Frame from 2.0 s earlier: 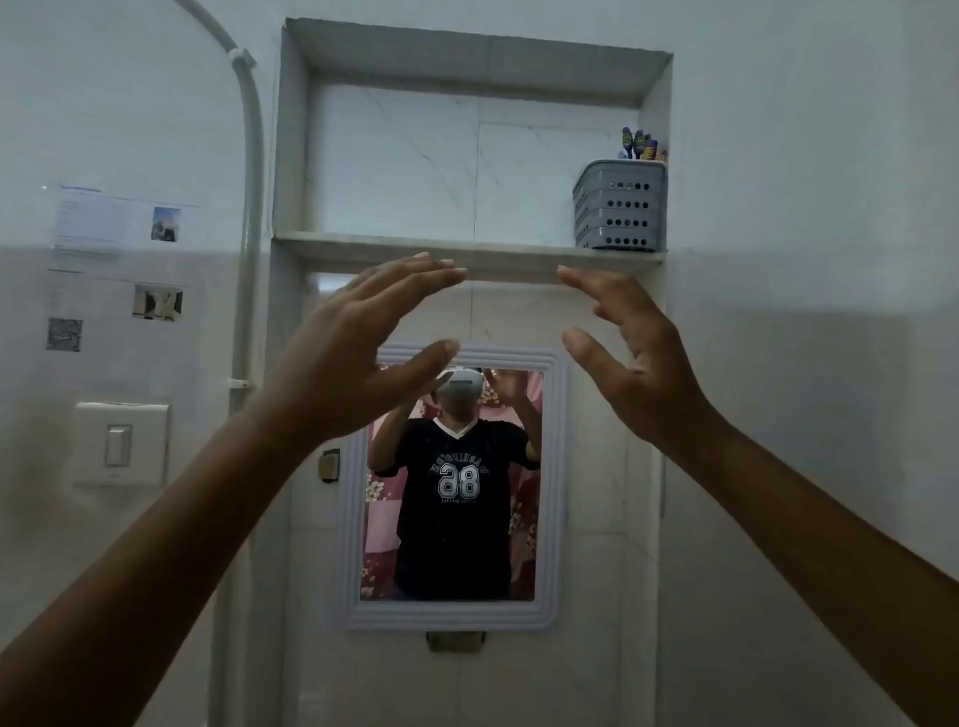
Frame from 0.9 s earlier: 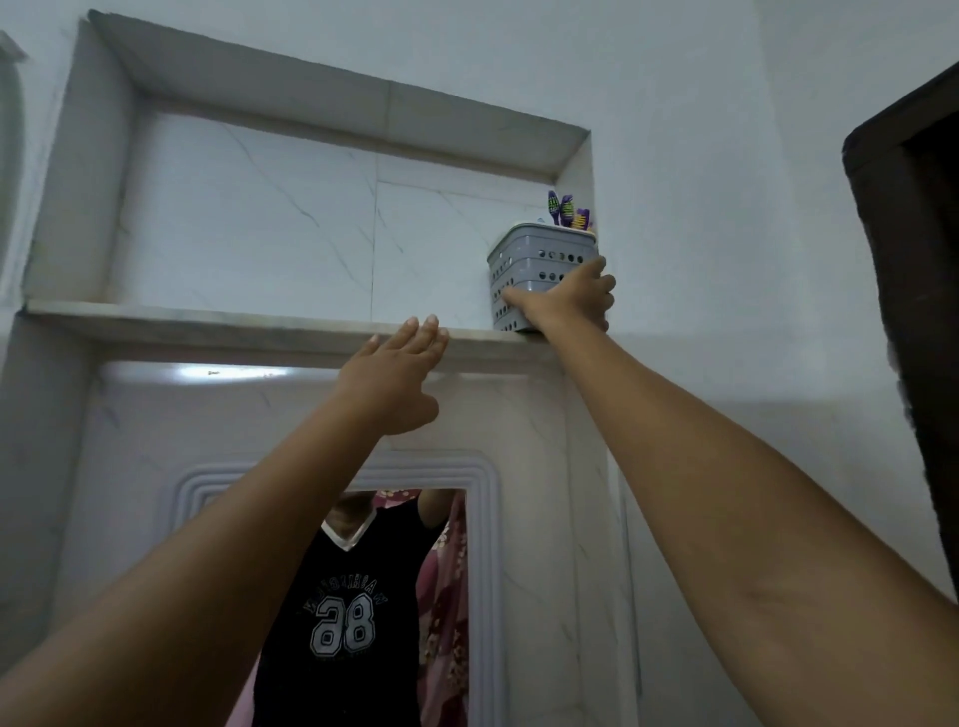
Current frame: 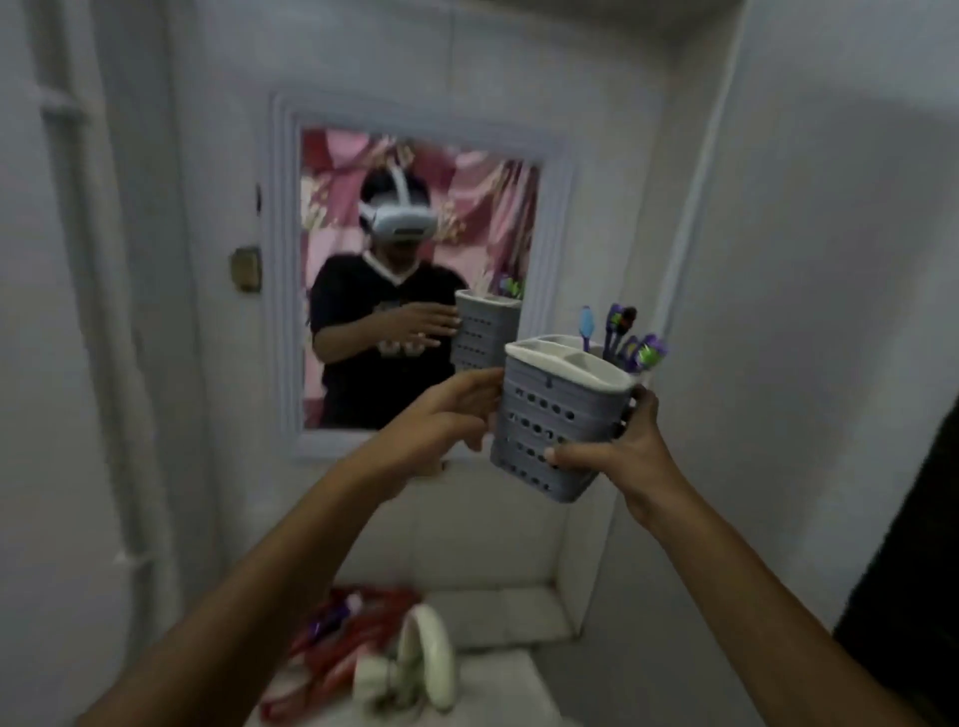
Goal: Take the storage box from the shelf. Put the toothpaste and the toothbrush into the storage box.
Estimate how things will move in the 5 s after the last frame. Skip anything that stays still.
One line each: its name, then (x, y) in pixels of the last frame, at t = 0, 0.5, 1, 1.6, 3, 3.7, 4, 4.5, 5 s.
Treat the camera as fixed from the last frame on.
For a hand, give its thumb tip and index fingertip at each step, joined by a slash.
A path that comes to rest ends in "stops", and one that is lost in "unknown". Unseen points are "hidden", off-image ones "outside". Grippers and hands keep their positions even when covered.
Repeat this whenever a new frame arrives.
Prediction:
gray perforated storage box with toothbrushes: (560, 417) (512, 584) (491, 590) (490, 583) (485, 584) (487, 578) (489, 573) (493, 569) (489, 579)
small purple tube and red toothpaste bunch: hidden (354, 594) (332, 615) (322, 595) (469, 570) (469, 570) (469, 570) (469, 570) hidden
small red toothpaste tube: hidden (386, 610) (386, 610) (386, 610) (400, 608) (464, 544) (475, 546) (475, 546) hidden
small red toothpaste tube: hidden (373, 607) (373, 607) (373, 607) (373, 607) (373, 607) (373, 607) (380, 588) (459, 552)
left hand: (469, 441)/(508, 380) (348, 628)/(354, 611) (310, 646)/(306, 620) (319, 625)/(303, 594) (388, 607)/(382, 593) (452, 540)/(474, 521) (383, 578)/(393, 560) (380, 576)/(384, 562) (461, 531)/(464, 518)
right hand: (546, 463)/(602, 387) (487, 635)/(539, 584) (467, 638)/(513, 605) (464, 635)/(510, 596) (461, 646)/(506, 590) (461, 637)/(513, 573) (465, 633)/(515, 560) (465, 625)/(515, 554) (460, 635)/(509, 572)

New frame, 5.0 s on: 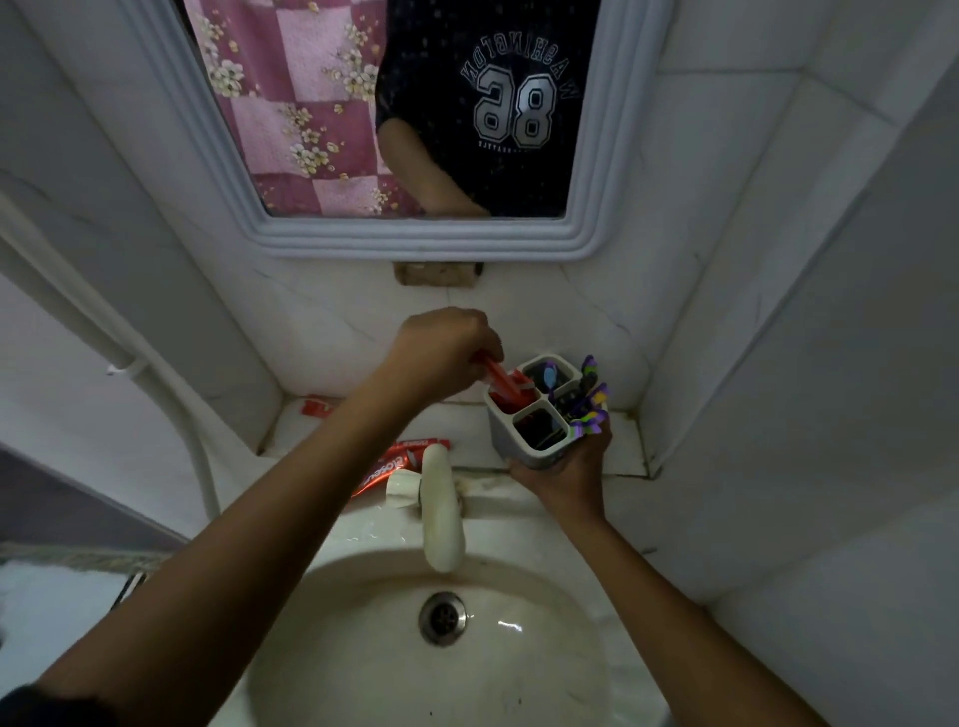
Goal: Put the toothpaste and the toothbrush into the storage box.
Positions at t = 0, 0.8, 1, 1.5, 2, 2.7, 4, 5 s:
small red toothpaste tube: (321, 406) (321, 406) (321, 406) (321, 406) hidden hidden hidden (351, 438)
slim red toothpaste tube: (417, 445) (417, 445) (417, 445) (417, 445) (391, 448) (411, 449) (491, 387) (537, 431)
large red Closeup toothpaste tube: (381, 472) (381, 472) (381, 472) (375, 472) (369, 437) (545, 363) (567, 371) (567, 371)
left hand: (494, 362)/(503, 344) (486, 369)/(519, 341) (483, 375)/(502, 349) (357, 503)/(361, 474) (337, 429)/(346, 425) (509, 319)/(522, 324) (470, 387)/(479, 367) (356, 432)/(351, 425)

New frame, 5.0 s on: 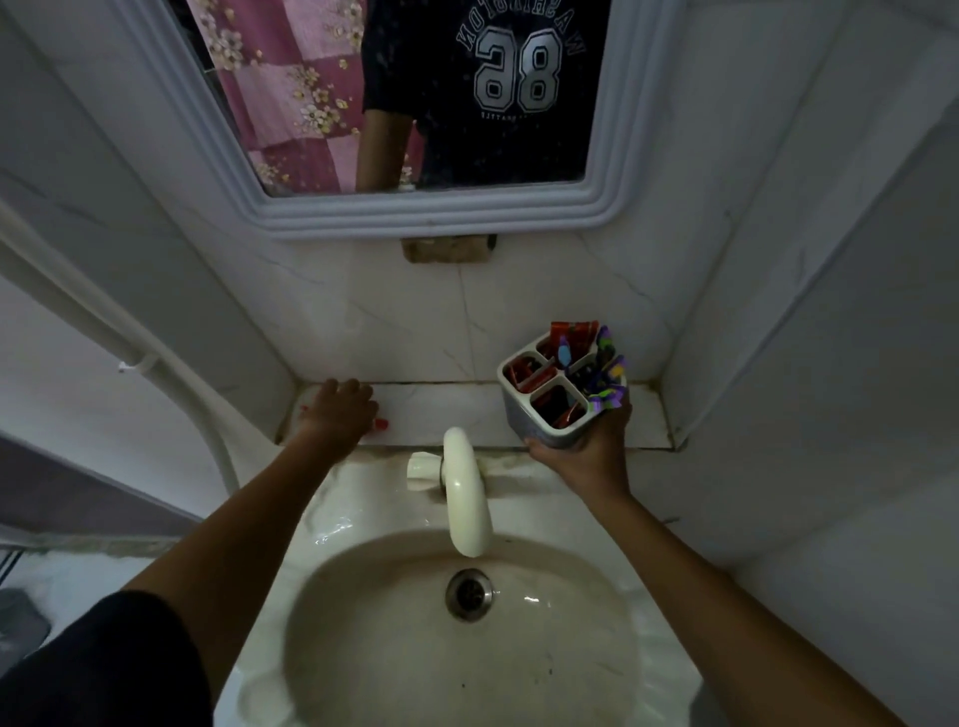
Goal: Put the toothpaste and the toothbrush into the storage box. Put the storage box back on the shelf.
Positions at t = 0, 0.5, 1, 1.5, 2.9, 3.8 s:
gray perforated storage box with toothbrushes: (557, 390) (559, 391) (564, 396) (595, 396) hidden hidden
small red toothpaste tube: (367, 423) (513, 376) (551, 396) (583, 379) hidden hidden
left hand: (372, 417)/(366, 410) (510, 381)/(517, 355) (553, 376)/(561, 363) (490, 345)/(492, 321) unknown
right hand: (526, 441)/(587, 390) (526, 448)/(587, 394) (519, 444)/(590, 379) (548, 441)/(629, 373) unknown

